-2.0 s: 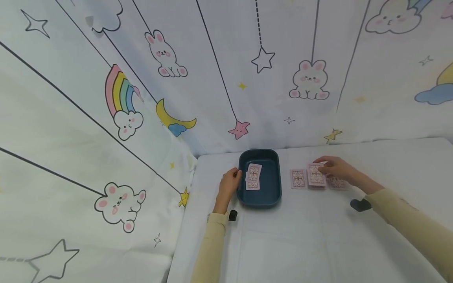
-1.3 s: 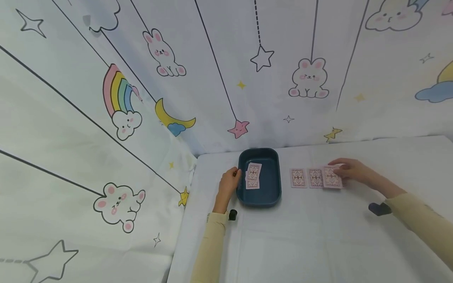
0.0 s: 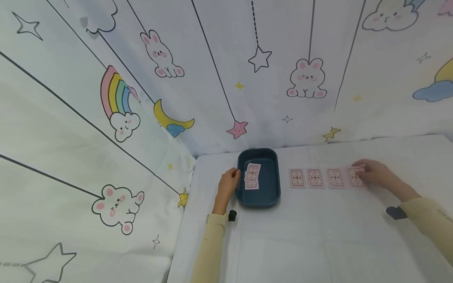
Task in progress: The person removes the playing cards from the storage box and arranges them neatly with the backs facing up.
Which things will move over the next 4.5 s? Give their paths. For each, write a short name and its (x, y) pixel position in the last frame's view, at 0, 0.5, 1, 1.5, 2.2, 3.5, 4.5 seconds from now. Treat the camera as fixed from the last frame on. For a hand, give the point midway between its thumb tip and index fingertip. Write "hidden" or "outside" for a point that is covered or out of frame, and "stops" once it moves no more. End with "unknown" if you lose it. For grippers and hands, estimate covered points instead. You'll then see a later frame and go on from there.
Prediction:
right hand: (358, 170) (357, 171) (357, 170) (357, 161) (319, 155) (259, 156) (252, 171)

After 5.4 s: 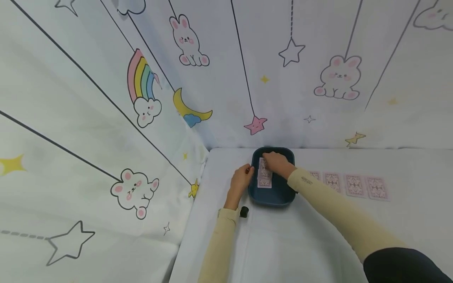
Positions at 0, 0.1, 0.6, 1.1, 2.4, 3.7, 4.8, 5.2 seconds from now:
red-backed playing card: (265, 167) (265, 167) (269, 168) (280, 167) (320, 169) (360, 178) (392, 185) (401, 188)
right hand: (267, 163) (268, 162) (273, 161) (283, 158) (322, 161) (364, 169) (397, 175) (404, 178)

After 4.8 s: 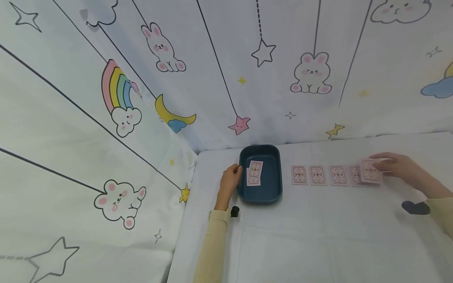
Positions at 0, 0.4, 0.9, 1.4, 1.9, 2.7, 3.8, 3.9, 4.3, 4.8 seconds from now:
red-backed playing card: (370, 172) (379, 174) stops
right hand: (375, 163) (381, 165) (384, 166) (387, 168) (380, 159) (315, 149) (255, 160) (255, 161) (257, 168) (257, 164)

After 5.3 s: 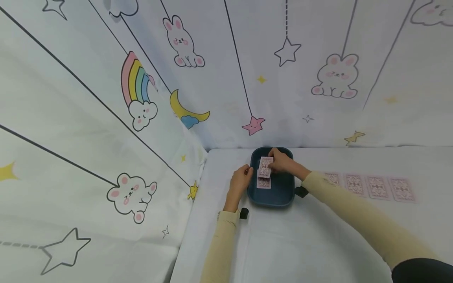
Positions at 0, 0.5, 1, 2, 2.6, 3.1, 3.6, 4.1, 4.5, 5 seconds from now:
red-backed playing card: (265, 167) (276, 163) (290, 164) (316, 172) (329, 177) (341, 179) (354, 180) (366, 181) (375, 183) (392, 184)
right hand: (271, 161) (282, 157) (295, 157) (320, 165) (332, 168) (345, 170) (357, 171) (370, 173) (380, 174) (397, 176)

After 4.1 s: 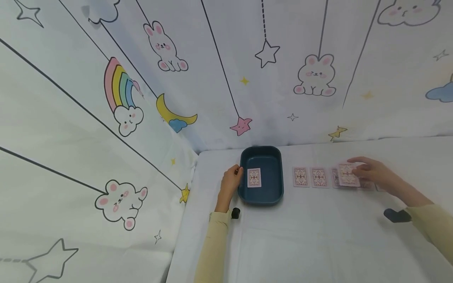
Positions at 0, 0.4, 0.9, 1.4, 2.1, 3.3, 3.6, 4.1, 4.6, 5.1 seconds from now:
red-backed playing card: (348, 175) (356, 175) (373, 175) (387, 176) (409, 181) (405, 182) stops
right hand: (352, 167) (361, 167) (378, 167) (393, 167) (415, 171) (408, 169) (363, 156) (281, 157) (256, 168) (252, 175)

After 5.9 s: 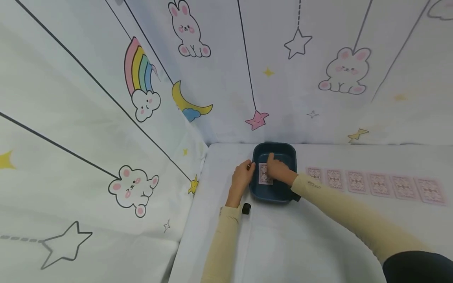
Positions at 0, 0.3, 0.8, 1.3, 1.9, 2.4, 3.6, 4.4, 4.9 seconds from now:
red-backed playing card: (265, 174) (266, 171) (281, 165) (298, 164) (315, 166) (328, 167) (357, 172) (375, 176) hidden
right hand: (273, 164) (273, 164) (287, 157) (304, 156) (321, 157) (335, 158) (367, 164) (384, 168) unknown

